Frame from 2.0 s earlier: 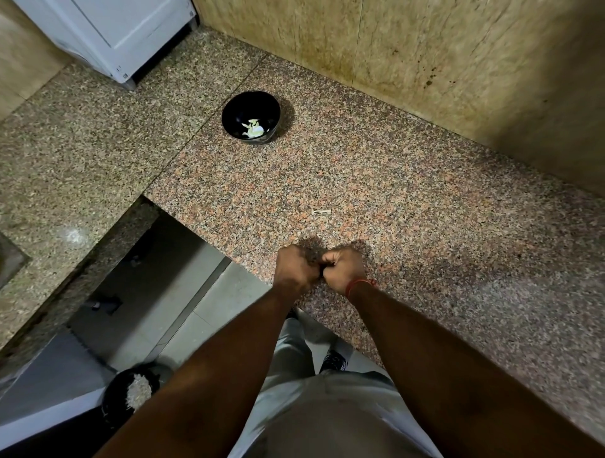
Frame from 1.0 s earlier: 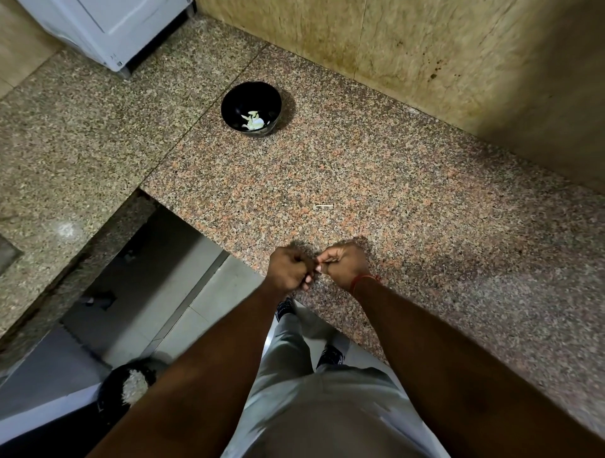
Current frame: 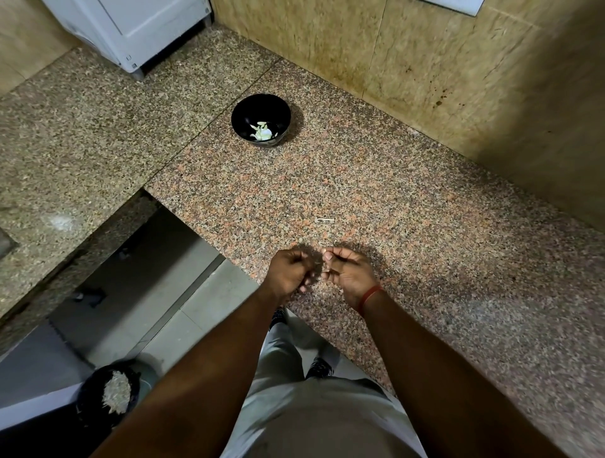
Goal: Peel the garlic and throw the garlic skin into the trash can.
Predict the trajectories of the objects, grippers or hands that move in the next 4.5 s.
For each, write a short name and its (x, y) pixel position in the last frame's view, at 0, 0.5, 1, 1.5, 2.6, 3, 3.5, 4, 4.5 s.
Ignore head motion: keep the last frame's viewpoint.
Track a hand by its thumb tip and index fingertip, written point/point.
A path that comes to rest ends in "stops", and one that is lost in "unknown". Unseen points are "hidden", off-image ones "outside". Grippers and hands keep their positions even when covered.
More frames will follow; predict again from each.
left hand: (310, 265)/(315, 270) (321, 264)/(321, 259) (319, 263)/(317, 265) (318, 261)/(318, 262) (321, 257)/(321, 261) (320, 258)/(323, 261) (325, 249)/(325, 253) (317, 261)/(319, 260) (327, 258)/(328, 259)
right hand: (325, 260)/(325, 254) (326, 263)/(326, 257) (326, 265)/(324, 256) (326, 266)/(323, 255) (326, 259)/(325, 253) (333, 256)/(332, 251) (332, 254)/(330, 248) (337, 253)/(338, 246) (336, 256)/(336, 249)

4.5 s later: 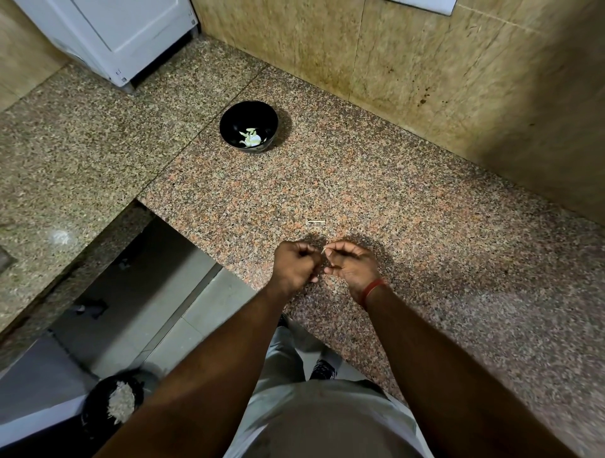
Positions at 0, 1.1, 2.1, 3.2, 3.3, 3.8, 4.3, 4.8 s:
small bits of garlic skin: hidden hidden (314, 259) hidden hidden (301, 276) (305, 280) (308, 277)
left hand: (318, 260)/(319, 261) (322, 252)/(323, 254) (311, 268)/(310, 265) (292, 270)/(290, 276) (292, 269)/(289, 274) (296, 277)/(294, 272) (299, 278)/(309, 276) (307, 274)/(312, 275)
right hand: (327, 258)/(326, 251) (328, 251)/(329, 244) (347, 257)/(343, 247) (312, 272)/(310, 256) (312, 277)/(306, 260) (314, 275)/(316, 265) (321, 275)/(313, 268) (319, 278)/(314, 269)

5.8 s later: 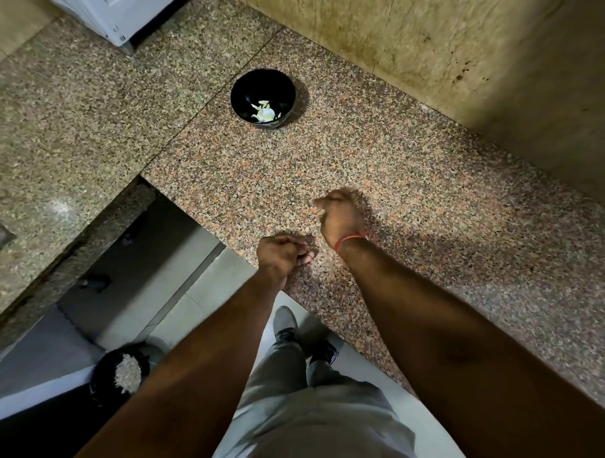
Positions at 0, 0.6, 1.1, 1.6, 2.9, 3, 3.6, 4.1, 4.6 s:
thin white garlic stem strip: hidden hidden (363, 274) (339, 282) (47, 395) (47, 398) (118, 378) hidden hidden
small bits of garlic skin: hidden hidden hidden hidden (37, 436) (36, 434) (111, 397) (114, 396) hidden
left hand: (306, 253)/(306, 249) (304, 267)/(302, 255) (311, 285)/(303, 277) (318, 297)/(315, 293) (33, 438)/(31, 434) (36, 434)/(34, 430) (97, 402)/(107, 391) (93, 415)/(108, 393) (93, 403)/(94, 397)
right hand: (332, 220)/(316, 201) (333, 259)/(322, 260) (368, 281)/(357, 271) (346, 294)/(332, 283) (32, 419)/(28, 412) (40, 410)/(36, 406) (111, 378)/(106, 377) (123, 389)/(123, 382) (108, 386)/(101, 381)

